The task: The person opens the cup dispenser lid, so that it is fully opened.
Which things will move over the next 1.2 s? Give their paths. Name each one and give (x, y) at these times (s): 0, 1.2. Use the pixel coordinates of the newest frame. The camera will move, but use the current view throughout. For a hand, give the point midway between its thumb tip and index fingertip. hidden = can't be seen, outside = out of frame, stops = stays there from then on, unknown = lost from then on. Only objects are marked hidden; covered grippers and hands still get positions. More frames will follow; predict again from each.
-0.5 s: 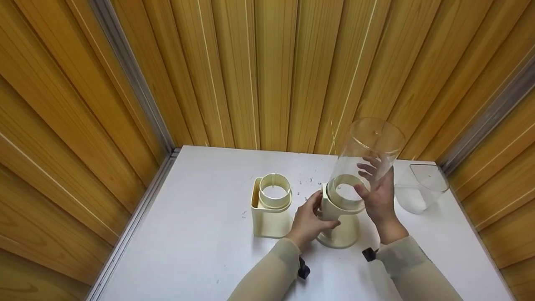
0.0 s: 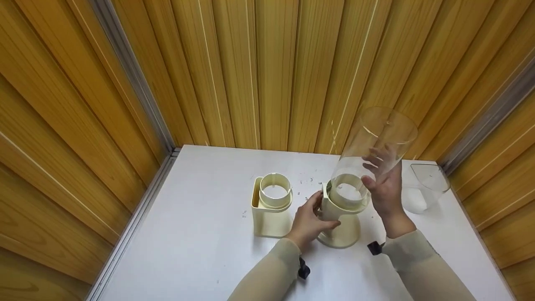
clear cylindrical dispenser lid: (371, 156) (393, 132)
right hand: (375, 161) (397, 138)

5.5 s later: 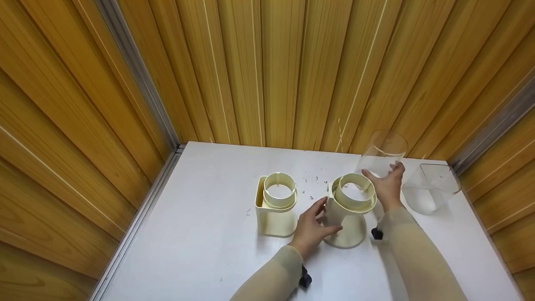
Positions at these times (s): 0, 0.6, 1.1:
left hand: (340, 215) (338, 208) (342, 201)
right hand: (386, 168) (392, 163) (406, 163)

